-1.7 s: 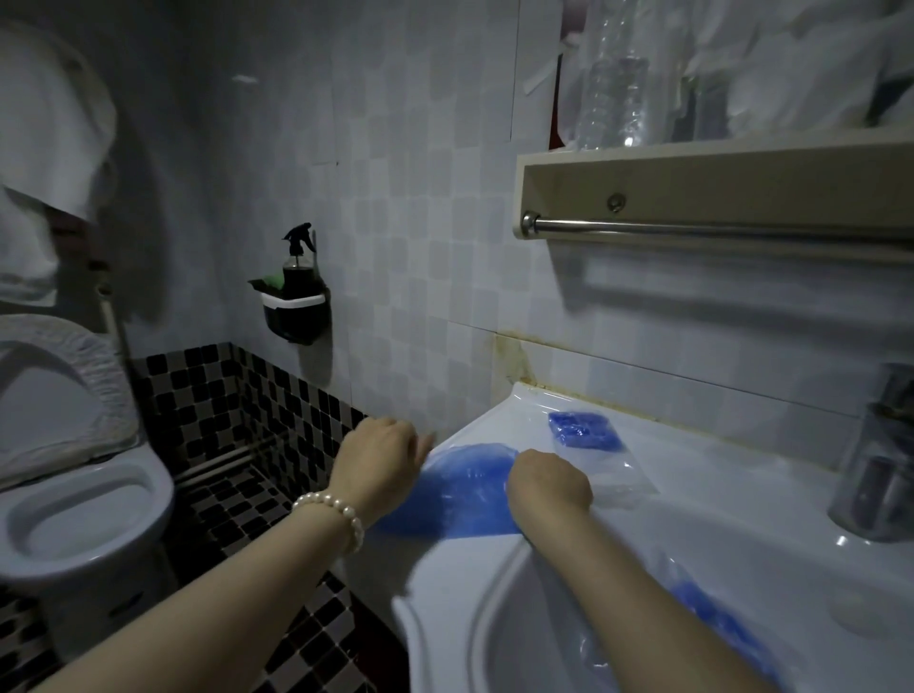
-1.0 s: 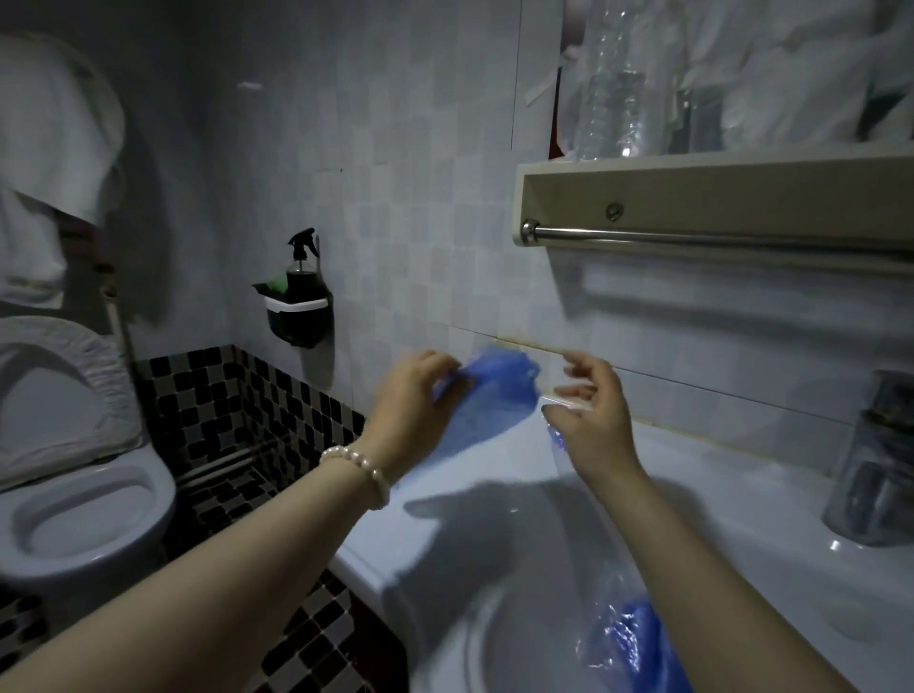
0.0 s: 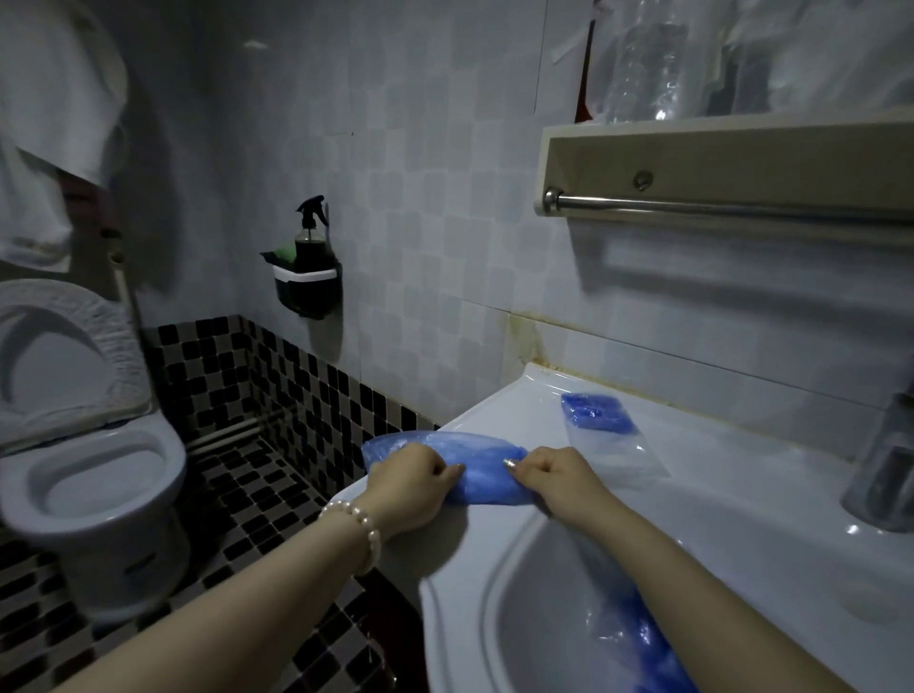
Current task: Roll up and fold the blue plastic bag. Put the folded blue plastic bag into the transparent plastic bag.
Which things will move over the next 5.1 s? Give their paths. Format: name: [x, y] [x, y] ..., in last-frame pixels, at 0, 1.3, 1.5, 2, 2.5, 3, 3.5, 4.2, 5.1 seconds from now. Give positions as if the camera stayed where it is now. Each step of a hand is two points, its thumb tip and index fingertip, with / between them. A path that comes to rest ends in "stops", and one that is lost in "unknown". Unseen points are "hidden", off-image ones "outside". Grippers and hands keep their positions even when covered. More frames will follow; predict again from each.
blue plastic bag: [464, 466] [472, 478] [478, 479] [480, 488] [491, 544] [502, 485] [497, 478] stops
left hand: [459, 456]/[427, 490] [451, 481]/[462, 455] [437, 490]/[459, 493] [447, 516]/[451, 522] [495, 507]/[518, 493] [508, 513]/[502, 445] [507, 525]/[499, 444] [514, 522]/[502, 449] [510, 510]/[508, 454]
right hand: [504, 462]/[528, 491] [524, 480]/[498, 470] [525, 478]/[498, 477] [511, 465]/[499, 462] [516, 465]/[501, 465] [537, 457]/[506, 443] [485, 565]/[487, 485] [514, 517]/[516, 541] [523, 503]/[527, 528]

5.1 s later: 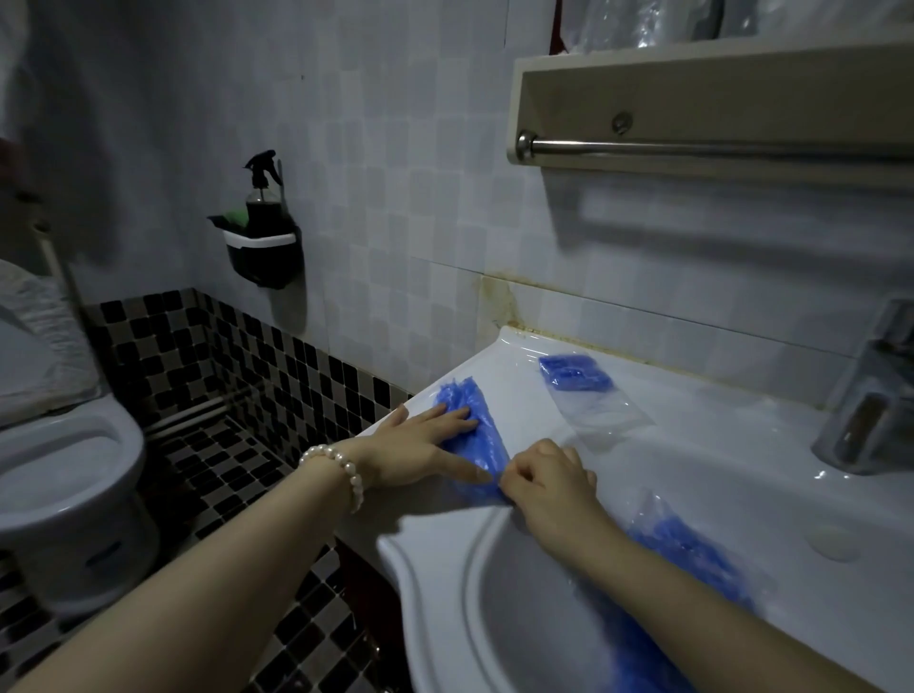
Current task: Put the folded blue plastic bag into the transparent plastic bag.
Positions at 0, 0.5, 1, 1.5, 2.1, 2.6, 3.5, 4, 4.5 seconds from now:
blue plastic bag: [478, 440] [475, 437] [472, 431] [475, 432] [476, 429] [477, 430] [475, 423] stops
left hand: [489, 477]/[485, 419] [479, 480]/[484, 416] [480, 473]/[486, 417] [478, 478]/[487, 418] [477, 458]/[488, 419] [477, 465]/[486, 418] [480, 457]/[487, 419] [471, 443]/[488, 419] [467, 447]/[487, 419]
right hand: [503, 468]/[507, 494] [473, 497]/[484, 477] [477, 470]/[489, 485] [484, 479]/[483, 474] [490, 455]/[506, 474] [487, 471]/[482, 431] [490, 448]/[499, 462] [480, 448]/[484, 453] [472, 452]/[480, 440]

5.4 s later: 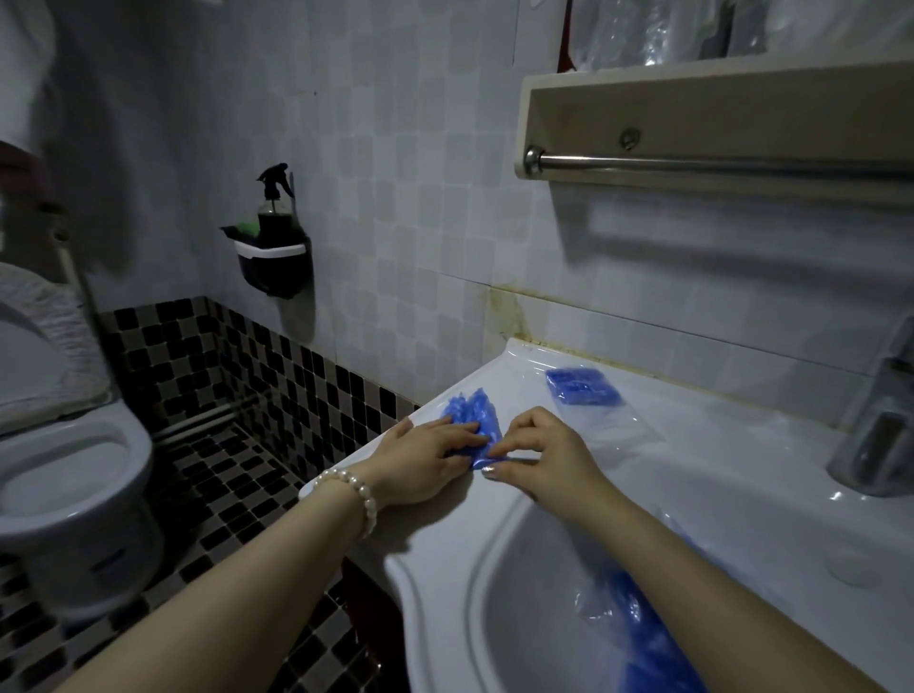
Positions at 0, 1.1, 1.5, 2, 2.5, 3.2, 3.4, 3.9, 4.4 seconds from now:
blue plastic bag: [477, 427] [480, 433] [482, 432] [481, 434] [486, 445] [482, 453] [480, 448] [484, 456] [482, 459]
left hand: [469, 450]/[495, 432] [484, 479]/[463, 459] [473, 454]/[461, 463] [473, 467]/[469, 466] [480, 468]/[482, 453] [464, 469]/[464, 456] [465, 463]/[464, 459] [474, 444]/[465, 450] [480, 449]/[469, 452]
right hand: [477, 471]/[484, 455] [493, 439]/[501, 460] [478, 465]/[490, 456] [479, 445]/[487, 449] [487, 438]/[493, 459] [491, 430]/[488, 444] [475, 458]/[492, 455] [485, 434]/[491, 443] [477, 432]/[482, 442]

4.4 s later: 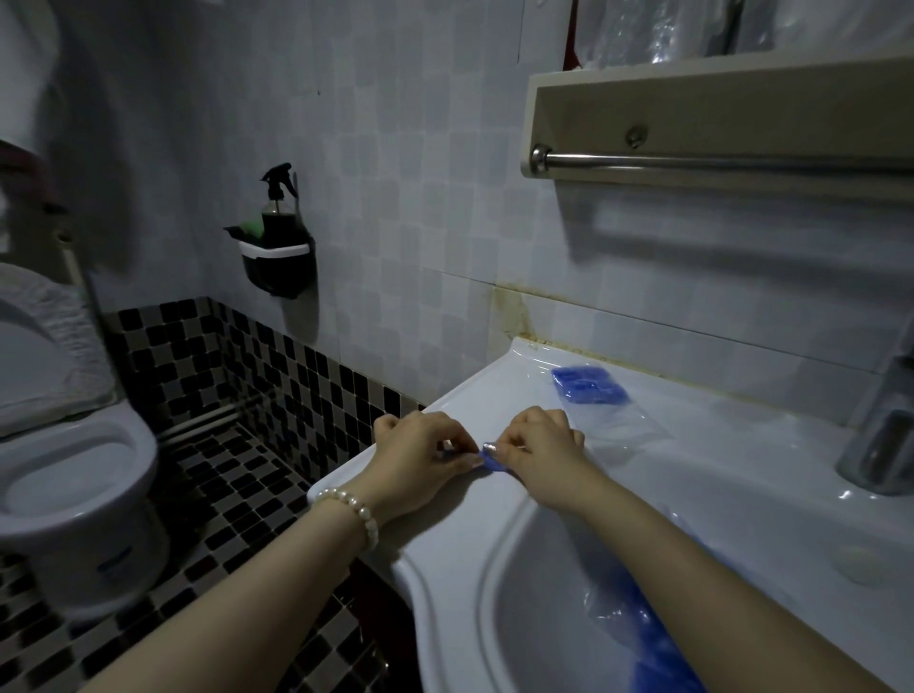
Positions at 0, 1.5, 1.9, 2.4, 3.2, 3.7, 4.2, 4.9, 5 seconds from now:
blue plastic bag: [490, 457] [623, 400] [692, 418] [621, 459] [635, 425] [633, 399] [617, 414] [620, 452] [621, 456]
small transparent zip bag with blue rolls: [600, 400] [600, 400] [610, 394] [612, 407] [587, 404] [630, 408] [628, 449] [617, 473] [617, 476]
left hand: [487, 447]/[477, 450] [623, 398]/[629, 418] [628, 414]/[608, 413] [596, 415]/[592, 431] [634, 448]/[639, 450] [617, 409]/[631, 395] [600, 386]/[605, 397] [592, 394]/[598, 400] [592, 392]/[598, 399]
right hand: [485, 431]/[489, 441] [620, 395]/[619, 393] [697, 412]/[688, 414] [623, 457]/[652, 461] [622, 431]/[626, 440] [644, 391]/[637, 401] [631, 385]/[631, 407] [641, 405]/[639, 410] [641, 407]/[639, 413]

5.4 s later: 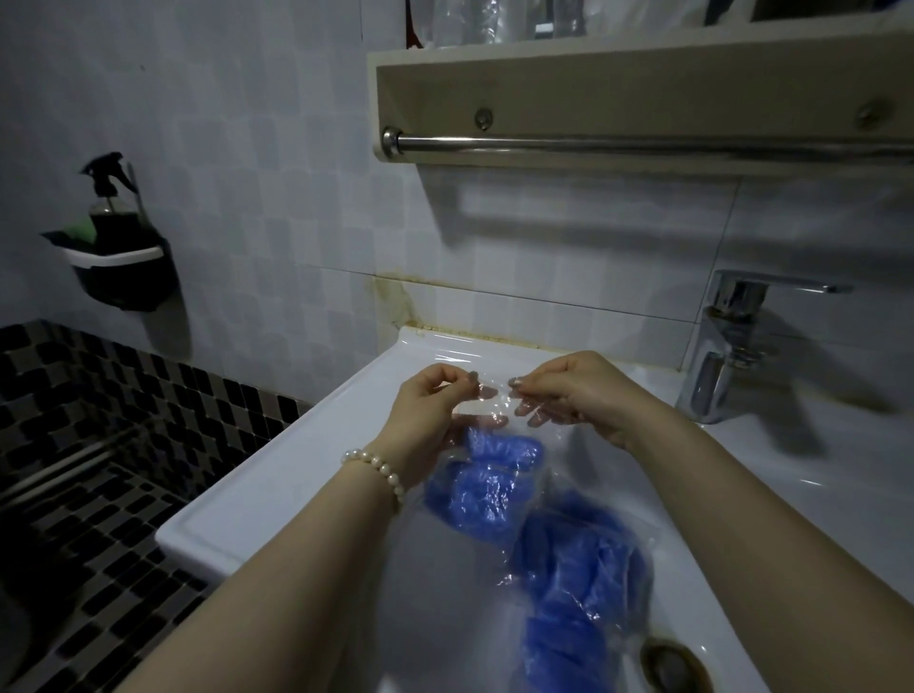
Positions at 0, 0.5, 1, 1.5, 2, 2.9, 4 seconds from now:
blue plastic bag: [506, 450] [516, 466] [512, 451] [524, 446] [547, 447] hidden hidden
small transparent zip bag with blue rolls: [487, 467] [497, 482] [498, 469] [518, 459] [548, 464] [566, 544] [435, 413]
clear pack of blue rolls: [578, 557] [578, 557] [578, 557] [578, 557] [578, 557] [568, 607] [459, 376]
clear pack of blue rolls: [567, 653] [567, 653] [567, 653] [567, 653] [567, 653] [567, 653] [589, 637]
left hand: [481, 377]/[480, 386] [492, 387]/[502, 395] [477, 375]/[486, 389] [476, 379]/[482, 392] [487, 394]/[494, 398] [573, 584]/[537, 543] [447, 400]/[427, 374]
right hand: [508, 387]/[512, 396] [502, 391]/[504, 406] [531, 394]/[540, 413] [559, 396]/[578, 419] [573, 394]/[604, 416] [582, 603]/[586, 560] [589, 616]/[580, 605]

